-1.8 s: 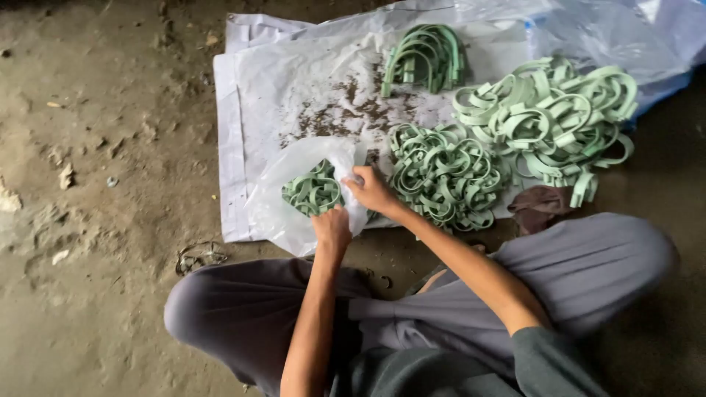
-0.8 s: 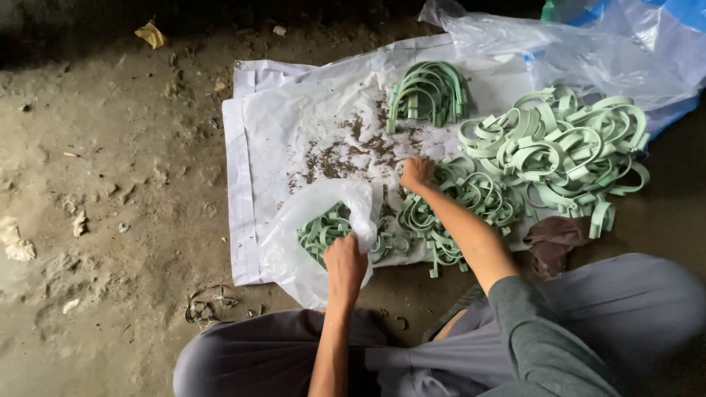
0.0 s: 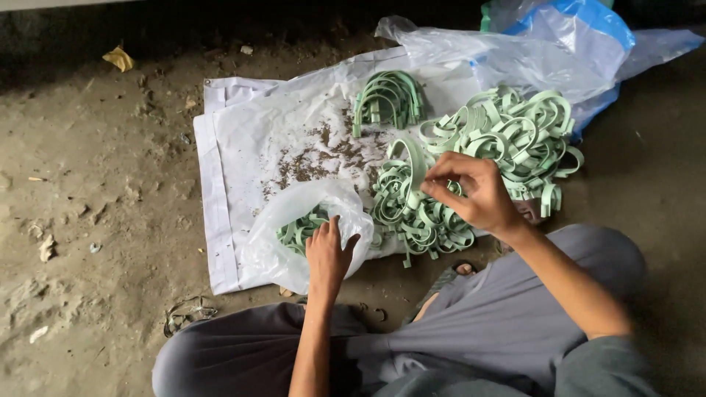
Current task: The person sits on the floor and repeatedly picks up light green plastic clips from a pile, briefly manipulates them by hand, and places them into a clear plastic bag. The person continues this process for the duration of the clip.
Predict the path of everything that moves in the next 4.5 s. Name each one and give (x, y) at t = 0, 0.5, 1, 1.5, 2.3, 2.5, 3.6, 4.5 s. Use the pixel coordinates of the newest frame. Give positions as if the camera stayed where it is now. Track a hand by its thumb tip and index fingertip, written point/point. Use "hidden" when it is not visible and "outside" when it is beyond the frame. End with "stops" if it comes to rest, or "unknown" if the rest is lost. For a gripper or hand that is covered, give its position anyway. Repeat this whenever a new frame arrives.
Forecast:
clear plastic bag of clips: (307, 234) (307, 234) (307, 234) (303, 239) (291, 234) (292, 236) (307, 238) (307, 228)
light green plastic clip: (414, 163) (414, 192) (345, 211) hidden hidden hidden hidden hidden
left hand: (358, 238)/(337, 219) (355, 241)/(336, 224) (394, 275)/(381, 264) (282, 239)/(259, 233) (232, 248)/(237, 255) (238, 246)/(240, 257) (288, 195)/(295, 180) (289, 257)/(286, 211)
right hand: (420, 189)/(419, 185) (418, 219)/(419, 215) (361, 219)/(363, 220) (321, 221)/(331, 186) (322, 192)/(324, 197) (320, 195)/(323, 201) (304, 257)/(301, 253) (328, 241)/(290, 206)

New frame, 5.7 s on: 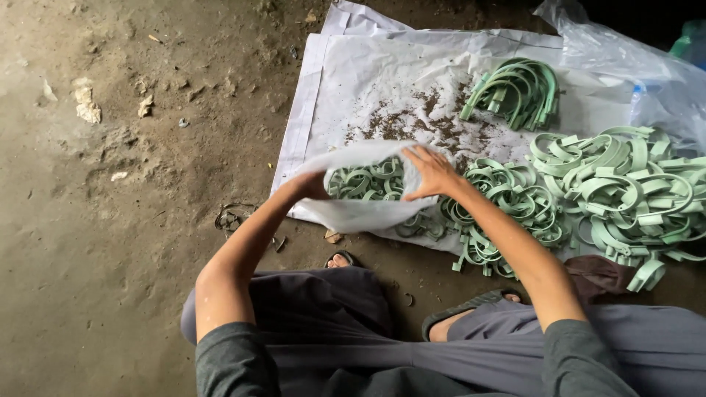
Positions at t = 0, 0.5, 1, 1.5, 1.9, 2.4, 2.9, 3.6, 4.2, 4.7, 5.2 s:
light green plastic clip: hidden hidden hidden hidden (503, 190) (493, 213) (491, 212) (486, 187) (493, 225) (439, 177) hidden
left hand: (348, 189)/(337, 152) (351, 230)/(346, 222) (408, 275)/(407, 274) (454, 287)/(455, 266) (451, 274)/(450, 257) (491, 236)/(490, 213) (493, 243)/(492, 239) (485, 230)/(476, 191) (495, 264)/(490, 241) (431, 210)/(436, 194) (408, 227)/(390, 207)
right hand: (403, 203)/(401, 149) (416, 212)/(408, 213) (497, 160)/(511, 164) (489, 181)/(490, 173) (505, 198)/(504, 190) (503, 200)/(504, 199) (495, 218)/(492, 210) (496, 211)/(491, 204) (504, 191)/(485, 194) (491, 197)/(492, 165) (498, 211)/(493, 201)

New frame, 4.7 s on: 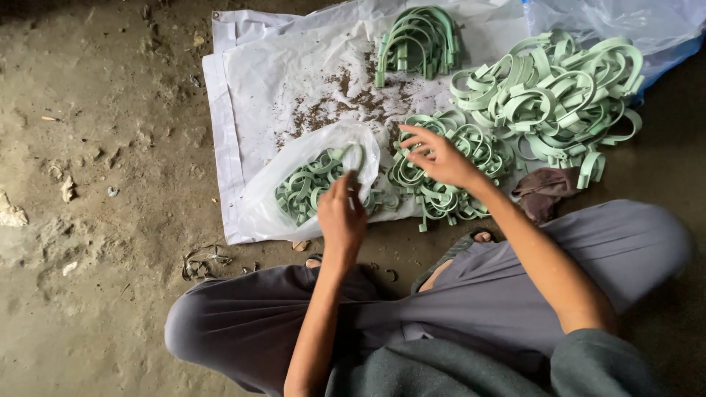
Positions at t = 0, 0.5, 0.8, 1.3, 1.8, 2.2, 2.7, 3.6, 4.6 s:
light green plastic clip: hidden hidden (421, 162) (411, 100) (412, 126) (408, 122) (368, 158) hidden hidden
light green plastic clip: hidden hidden hidden hidden hidden hidden hidden (435, 174) (418, 133)
left hand: (359, 191)/(357, 174) (357, 211)/(333, 199) (376, 226)/(365, 201) (383, 187)/(372, 172) (385, 193)/(376, 176) (387, 195)/(377, 179) (378, 170)/(373, 166) (340, 199)/(323, 171) (369, 181)/(360, 164)
right hand: (411, 157)/(400, 126) (433, 164)/(426, 156) (421, 180)/(422, 177) (417, 124)/(416, 115) (409, 152)/(419, 151) (408, 154)/(416, 151) (378, 155)/(372, 153) (446, 197)/(440, 191) (423, 139)/(424, 136)

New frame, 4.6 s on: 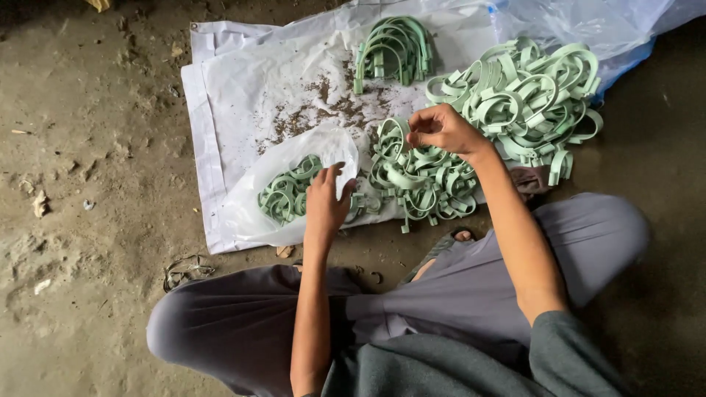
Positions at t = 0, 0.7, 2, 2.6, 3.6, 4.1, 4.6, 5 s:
light green plastic clip: (397, 132) (411, 198) hidden hidden hidden hidden hidden hidden
light green plastic clip: hidden hidden hidden (377, 227) (396, 185) (408, 196) (339, 166) hidden
left hand: (352, 181)/(343, 165) (371, 181)/(362, 166) (412, 262)/(396, 251) (406, 264)/(392, 251) (370, 188)/(360, 182) (372, 190)/(361, 183) (398, 240)/(385, 227) (402, 238)/(385, 230)
right hand: (402, 138)/(403, 135) (413, 234)/(428, 215) (331, 216)/(327, 195) (391, 243)/(385, 236) (401, 203)/(387, 165) (398, 192)/(390, 165) (344, 157)/(335, 138) (365, 168)/(368, 163)

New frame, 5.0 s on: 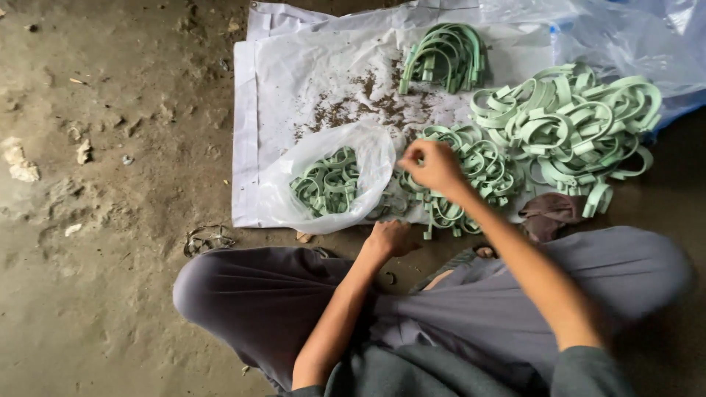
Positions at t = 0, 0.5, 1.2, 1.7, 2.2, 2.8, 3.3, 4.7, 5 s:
light green plastic clip: hidden hidden hidden (475, 176) (478, 169) (476, 152) (478, 125) (416, 154) (427, 156)
left hand: (422, 242)/(406, 232) (408, 229)/(394, 214) (409, 231)/(396, 216) (411, 229)/(397, 214) (410, 228)/(397, 212) (410, 227)/(399, 212) (429, 181)/(427, 158) (378, 160)/(392, 147) (398, 156)/(407, 146)
right hand: (402, 165)/(406, 161) (440, 235)/(431, 228) (437, 219)/(424, 211) (471, 186)/(468, 178) (475, 171)/(486, 168) (470, 162)/(476, 153) (472, 154)/(488, 144) (431, 192)/(422, 183) (428, 200)/(415, 191)

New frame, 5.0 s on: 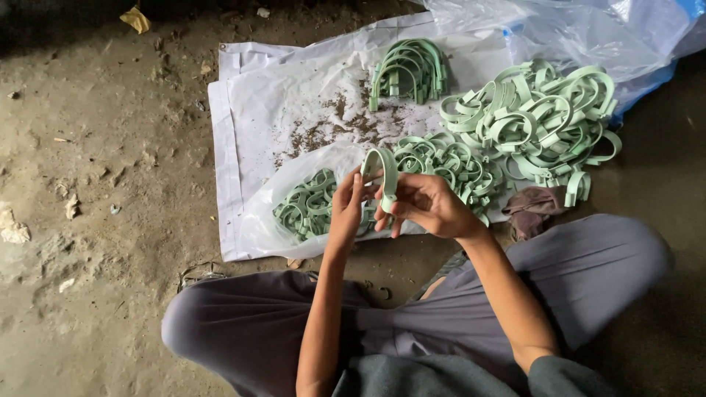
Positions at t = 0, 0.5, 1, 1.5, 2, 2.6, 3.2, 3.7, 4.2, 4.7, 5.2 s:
light green plastic clip: (385, 168) (402, 193) (389, 156) hidden hidden hidden hidden hidden hidden hidden hidden
light green plastic clip: hidden hidden hidden hidden hidden hidden (449, 165) (450, 147) (446, 140) (439, 142) (396, 189)
left hand: (360, 172)/(369, 160) (374, 180)/(373, 174) (397, 227)/(388, 222) (342, 239)/(336, 221) (398, 232)/(393, 214) (284, 187)/(268, 153) (235, 185)/(230, 183) (266, 185)/(245, 153) (245, 183)/(238, 180) (237, 212)/(229, 205) (396, 213)/(388, 198)
right hand: (386, 211)/(374, 203) (390, 244)/(396, 236) (381, 187)/(388, 189) (334, 219)/(327, 207) (432, 178)/(430, 161) (447, 175)/(446, 165) (447, 170)/(453, 164) (448, 150)/(455, 139) (446, 147)/(454, 136) (437, 150)/(446, 145) (396, 172)/(399, 180)

